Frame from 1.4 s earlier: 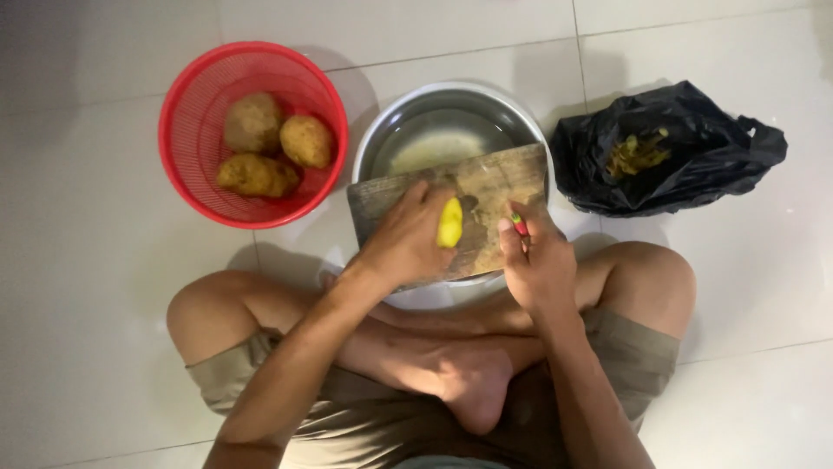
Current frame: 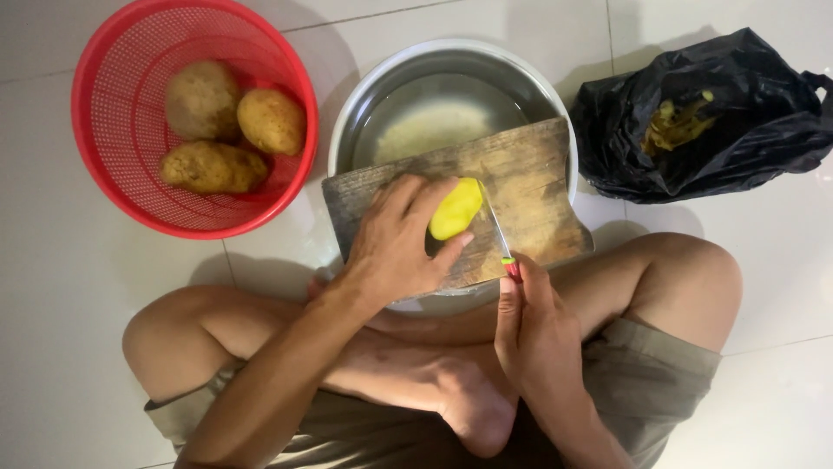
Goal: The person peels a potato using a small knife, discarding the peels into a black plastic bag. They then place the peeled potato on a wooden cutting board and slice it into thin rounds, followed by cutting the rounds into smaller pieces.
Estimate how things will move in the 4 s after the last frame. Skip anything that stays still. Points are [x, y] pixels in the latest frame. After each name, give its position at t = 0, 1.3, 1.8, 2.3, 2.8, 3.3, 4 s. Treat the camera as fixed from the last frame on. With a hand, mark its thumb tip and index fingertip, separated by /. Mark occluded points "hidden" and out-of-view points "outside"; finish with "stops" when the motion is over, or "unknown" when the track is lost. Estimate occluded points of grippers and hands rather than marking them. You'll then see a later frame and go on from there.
small knife with red and white handle: [505, 253] [497, 253] [499, 265] [496, 265] [491, 260] [482, 243] [496, 271]
left hand: [465, 235]/[454, 180] [458, 248]/[455, 190] [468, 242]/[468, 219] stops
right hand: [510, 286]/[514, 257] [499, 286]/[504, 255] [504, 302]/[511, 264] [502, 298]/[508, 261] [498, 297]/[506, 258] [488, 285]/[496, 240] [504, 306]/[508, 273]

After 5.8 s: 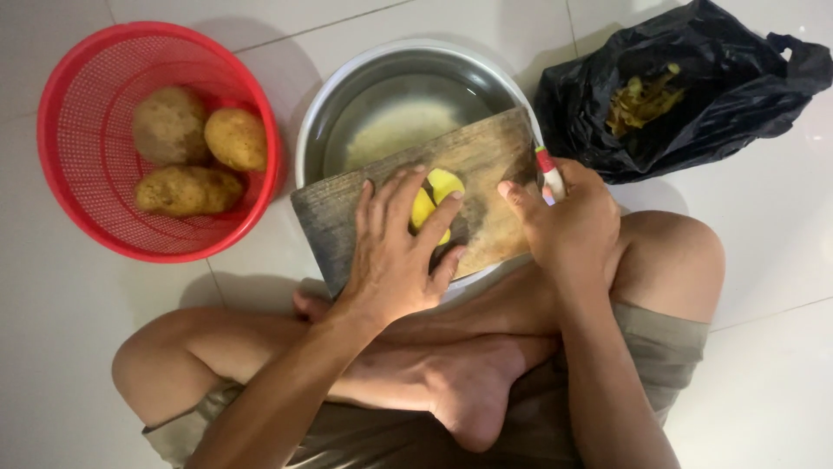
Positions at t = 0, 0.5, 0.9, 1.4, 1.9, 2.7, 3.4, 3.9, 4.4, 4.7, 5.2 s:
small knife with red and white handle: [539, 149] [535, 150] [692, 86] [714, 75] [614, 121] [497, 246] [481, 274] [477, 268] [467, 252] [467, 249] [501, 299]
left hand: [460, 248]/[458, 197] [546, 212]/[543, 171] [685, 129]/[678, 98] [679, 122]/[674, 95] [609, 167]/[610, 139] [444, 249]/[429, 218] [453, 245]/[446, 221] stops
right hand: [510, 182]/[537, 165] [534, 181]/[541, 168] [668, 123]/[668, 120] [690, 117]/[688, 112] [619, 152]/[613, 142] [508, 279]/[506, 253] [493, 307]/[493, 273] [490, 300]/[488, 274] [477, 289]/[479, 261] [484, 288]/[487, 265] [513, 334]/[519, 311]

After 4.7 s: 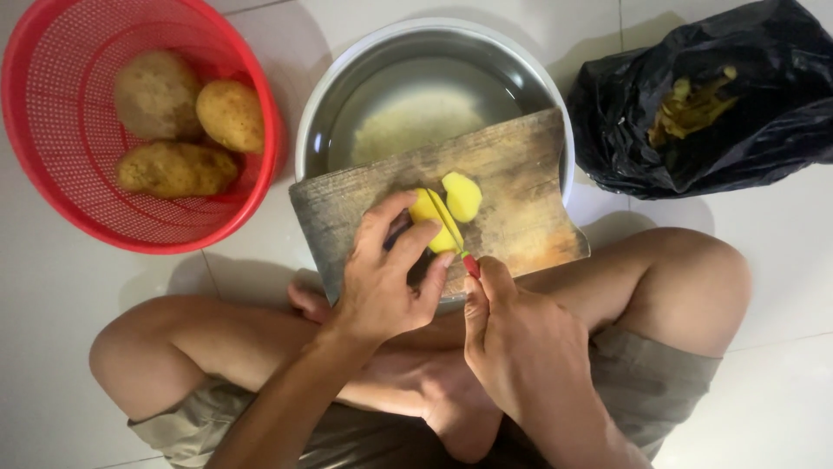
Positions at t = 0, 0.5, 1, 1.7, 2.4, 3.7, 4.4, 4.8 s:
small knife with red and white handle: [462, 251] [494, 304] [524, 338] [470, 284] [456, 257] [486, 304] [464, 268] [496, 306]
right hand: [476, 296]/[482, 270] [502, 343]/[511, 318] [524, 369]/[525, 341] [477, 321]/[484, 290] [459, 296]/[466, 270] [493, 344]/[508, 324] [469, 302]/[475, 280] [507, 350]/[510, 325]

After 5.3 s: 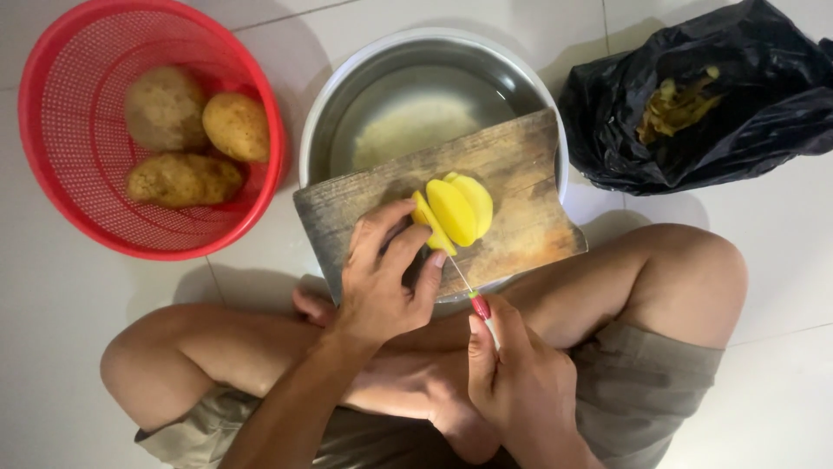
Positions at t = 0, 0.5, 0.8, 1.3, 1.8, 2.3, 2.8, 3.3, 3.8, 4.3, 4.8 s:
small knife with red and white handle: [470, 289] [467, 285] [465, 283] [464, 278] [454, 258] [447, 248] [464, 271] [467, 278] [478, 282] [481, 290] [463, 284]
right hand: [477, 325]/[482, 298] [475, 320]/[477, 294] [472, 313]/[480, 287] [472, 308]/[482, 281] [459, 297]/[468, 271] [454, 287]/[475, 265] [474, 312]/[491, 300] [476, 316]/[482, 295] [493, 309]/[486, 298] [487, 329]/[494, 307] [469, 316]/[475, 295]

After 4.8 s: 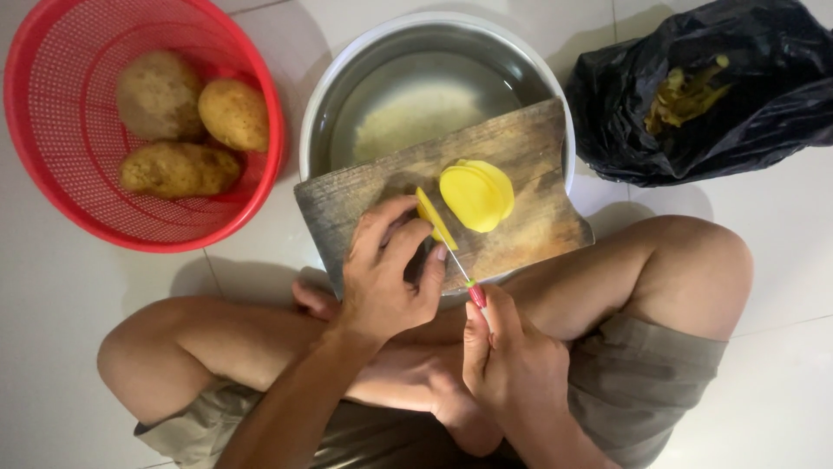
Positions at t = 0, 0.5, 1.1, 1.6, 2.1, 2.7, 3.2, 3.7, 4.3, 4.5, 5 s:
small knife with red and white handle: [467, 278] [467, 278] [468, 277] [465, 279] [466, 277] [465, 274] [457, 264] [451, 253] [453, 253] [454, 254] [485, 291]
left hand: [436, 244]/[433, 226] [430, 240]/[433, 227] [432, 238]/[437, 229] [426, 239]/[434, 232] [426, 237]/[431, 231] [424, 236]/[430, 233] [422, 237]/[430, 234] [421, 239]/[435, 218] [422, 241]/[437, 223] [418, 239]/[436, 219] [427, 235]/[437, 210]
right hand: [474, 311]/[480, 289] [475, 310]/[480, 289] [473, 310]/[480, 286] [474, 313]/[478, 289] [474, 311]/[481, 285] [474, 308]/[481, 283] [464, 301]/[476, 277] [456, 289]/[469, 269] [458, 290]/[471, 271] [459, 282]/[474, 273] [490, 326]/[507, 316]

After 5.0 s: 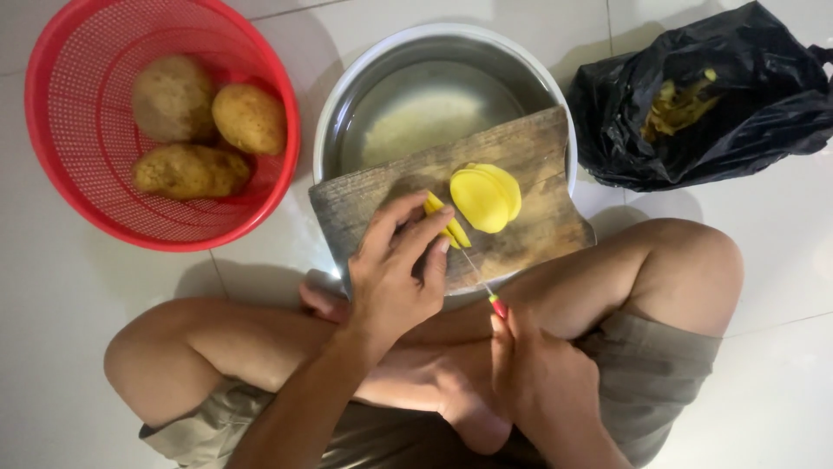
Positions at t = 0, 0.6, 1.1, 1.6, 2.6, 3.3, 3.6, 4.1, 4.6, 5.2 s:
small knife with red and white handle: [489, 292] [539, 297] [521, 283] [457, 274] [458, 286] [451, 278] [450, 274] [442, 261] [450, 273] [444, 268]
peeled yellow potato: [444, 221] [458, 237] [448, 249] [406, 223] [413, 230] stops
left hand: [440, 235]/[450, 211] [443, 249]/[451, 214] [453, 263]/[454, 221] [401, 234]/[402, 220] [411, 225]/[403, 231] [410, 225]/[397, 211] [410, 226]/[397, 211] stops
right hand: [495, 326]/[511, 317] [547, 331]/[540, 325] [521, 312]/[522, 308] [465, 300]/[459, 290] [466, 320]/[465, 292] [458, 312]/[464, 291] [458, 308]/[461, 283] [450, 295]/[462, 282] [460, 309]/[464, 289] [453, 303]/[462, 287]

